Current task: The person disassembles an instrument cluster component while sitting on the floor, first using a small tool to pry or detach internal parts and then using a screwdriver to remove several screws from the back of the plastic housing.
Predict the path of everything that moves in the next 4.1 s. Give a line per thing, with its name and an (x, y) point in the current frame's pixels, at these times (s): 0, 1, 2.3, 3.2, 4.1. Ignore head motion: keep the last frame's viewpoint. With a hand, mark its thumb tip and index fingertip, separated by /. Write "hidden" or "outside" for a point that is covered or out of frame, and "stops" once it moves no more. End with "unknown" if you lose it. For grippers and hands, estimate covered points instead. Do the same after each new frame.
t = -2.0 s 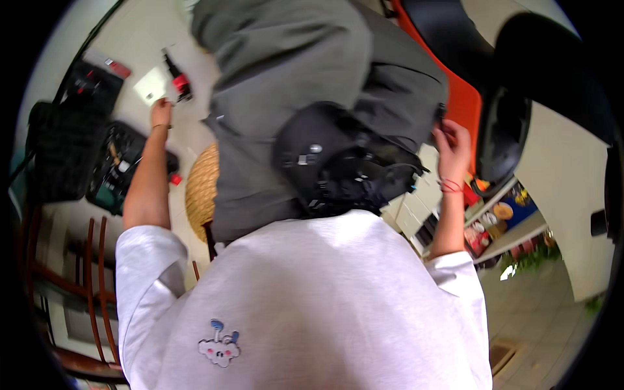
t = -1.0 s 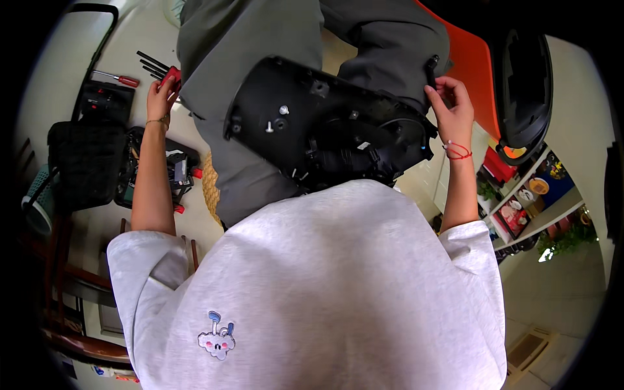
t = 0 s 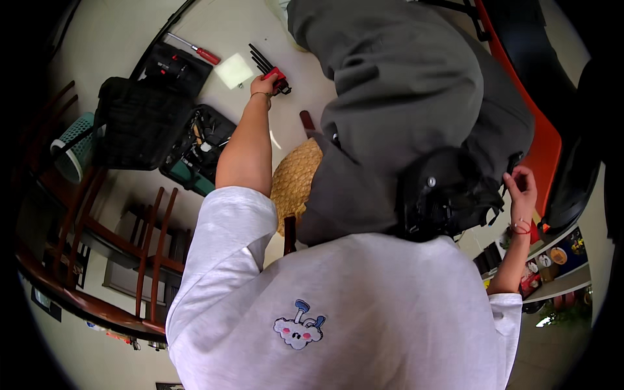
red-handled screwdriver: (197, 50) (203, 47) (425, 302) (520, 301) (503, 343)
small black screwdriver: (514, 162) (518, 174) (497, 146) (516, 207) (393, 56)
black plastic instrument cluster housing: (449, 193) (449, 193) (449, 193) (449, 193) (413, 162)
left hand: (277, 73)/(272, 76) (226, 53)/(223, 60) (382, 325)/(372, 267) (527, 206)/(528, 192) (428, 74)/(391, 75)
right hand: (506, 177)/(512, 172) (507, 188)/(517, 184) (496, 163)/(503, 154) (508, 291)/(522, 245) (466, 314)/(490, 302)

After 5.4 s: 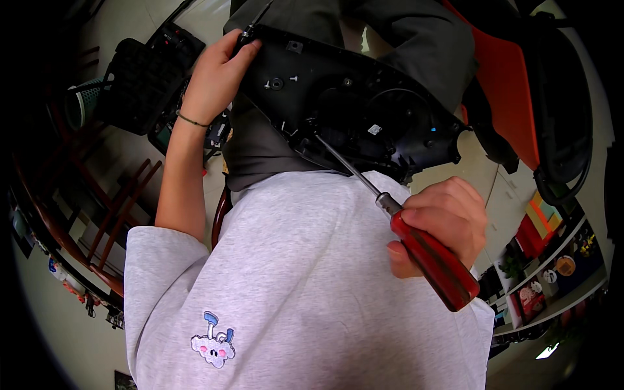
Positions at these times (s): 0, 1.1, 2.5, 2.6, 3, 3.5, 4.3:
red-handled screwdriver: (398, 216) (396, 217) (399, 214) (398, 215) (381, 219) (384, 210) (399, 217)
small black screwdriver: (246, 35) (246, 34) (247, 34) (248, 33) (250, 24) (266, 16) (248, 32)
left hand: (255, 48)/(256, 49) (262, 41)/(257, 48) (263, 40)/(257, 48) (264, 39)/(258, 48) (271, 32)/(256, 36) (278, 24)/(256, 40) (269, 35)/(244, 55)
right hand: (379, 237)/(406, 213) (377, 236)/(404, 215) (380, 232)/(405, 212) (381, 233)/(400, 215) (364, 263)/(390, 217) (402, 270)/(415, 256) (411, 258)/(426, 254)

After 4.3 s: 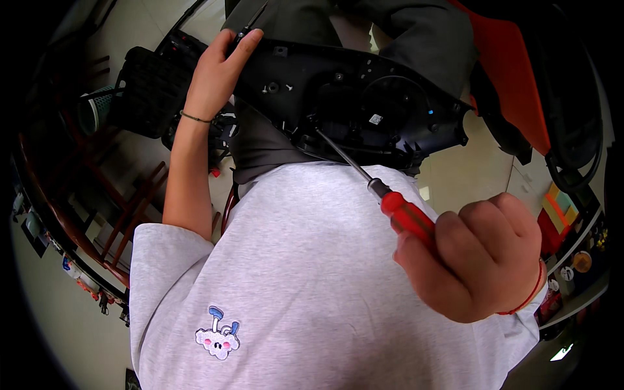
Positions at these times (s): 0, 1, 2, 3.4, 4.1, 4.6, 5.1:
red-handled screwdriver: (388, 198) (392, 197) (395, 197) (384, 210) (392, 193) (404, 204) (445, 201)
small black screwdriver: (242, 34) (232, 52) (267, 17) (262, 25) stops
left hand: (259, 35)/(240, 56) (233, 56)/(224, 69) (256, 27)/(256, 12) (317, 125)/(325, 119) (315, 138)/(322, 131) stops
right hand: (406, 244)/(416, 236) (412, 226)/(405, 235) (403, 244)/(435, 216) (388, 258)/(412, 244) (391, 259)/(424, 209) (409, 261)/(445, 235) (474, 242)/(485, 224)

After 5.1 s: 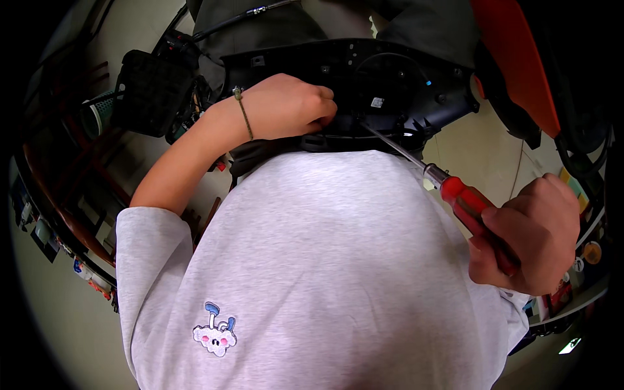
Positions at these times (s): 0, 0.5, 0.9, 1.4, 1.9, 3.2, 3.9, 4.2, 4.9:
red-handled screwdriver: (448, 185) (452, 176) (434, 178) (429, 176) (422, 173) (388, 195) (387, 209) (379, 200) (377, 200)
left hand: (317, 126)/(318, 121) (312, 127)/(309, 121) (313, 130)/(315, 123) (315, 128)/(316, 121) (310, 132)/(310, 125) (291, 133)/(310, 124) (292, 134)/(311, 124) unknown
right hand: (481, 231)/(493, 210) (484, 216)/(495, 197) (473, 219)/(483, 200) (463, 220)/(477, 198) (460, 216)/(469, 191) (407, 247)/(429, 237) (394, 270)/(426, 250) (386, 261)/(415, 240) (382, 265)/(410, 244)

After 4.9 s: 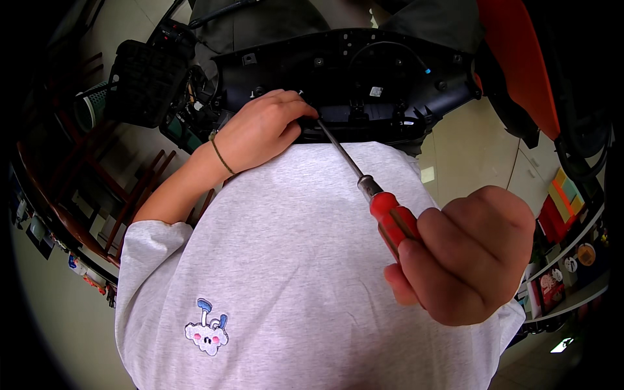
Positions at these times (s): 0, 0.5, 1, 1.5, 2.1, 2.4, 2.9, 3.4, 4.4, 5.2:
red-handled screwdriver: (379, 199) (379, 198) (369, 196) (381, 185) (389, 178) (396, 180) (381, 192) (484, 173) (487, 146) (486, 146)
left hand: (288, 125)/(311, 115) (288, 126)/(312, 115) (288, 126)/(312, 115) (289, 125)/(313, 114) (292, 122)/(316, 113) (293, 122)/(313, 113) (307, 119)/(314, 113) (312, 118)/(309, 108) (234, 100)/(237, 85) (279, 100)/(281, 86)
right hand: (383, 267)/(412, 245) (389, 249)/(414, 245) (386, 232)/(395, 246) (378, 252)/(409, 221) (413, 229)/(435, 209) (414, 223)/(421, 210) (380, 255)/(399, 223) (510, 227)/(529, 173) (513, 184)/(530, 142) (510, 181)/(528, 141)

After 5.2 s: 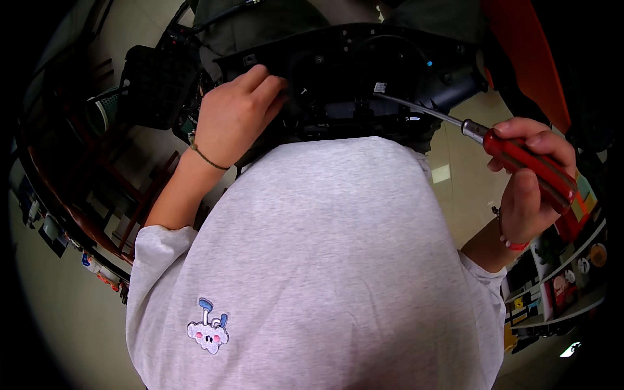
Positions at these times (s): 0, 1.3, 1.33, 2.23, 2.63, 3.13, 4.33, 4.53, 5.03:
red-handled screwdriver: (488, 138) (491, 140) (492, 140) (496, 167) (494, 163) (486, 164) (476, 171) (478, 169) (482, 170)
left hand: (281, 100)/(283, 86) (244, 84)/(246, 76) (243, 84)/(244, 77) (285, 96)/(290, 90) (365, 101)/(372, 96) (394, 107)/(408, 104) (374, 103)/(391, 99) (380, 112)/(390, 100) (397, 131)/(389, 100)
right hand: (515, 176)/(534, 132) (515, 174)/(534, 136) (515, 174)/(535, 137) (512, 191)/(537, 174) (510, 184)/(533, 168) (492, 209)/(515, 173) (491, 217)/(506, 183) (488, 214)/(507, 175) (494, 220)/(511, 189)

